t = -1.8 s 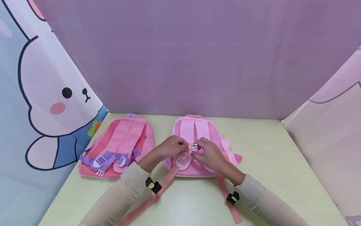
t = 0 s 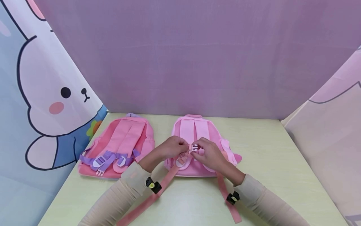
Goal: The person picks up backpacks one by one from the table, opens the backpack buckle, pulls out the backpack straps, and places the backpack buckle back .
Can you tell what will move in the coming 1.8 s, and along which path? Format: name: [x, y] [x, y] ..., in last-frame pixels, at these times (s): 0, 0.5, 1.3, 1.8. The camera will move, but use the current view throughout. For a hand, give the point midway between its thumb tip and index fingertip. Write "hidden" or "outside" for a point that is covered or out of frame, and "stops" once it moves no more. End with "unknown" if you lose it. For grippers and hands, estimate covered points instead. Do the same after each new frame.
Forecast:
pink backpack chest strap with buckle: [193, 148] [193, 148] [194, 149] [191, 157]
right hand: [190, 151] [191, 152] [192, 152] [196, 160]

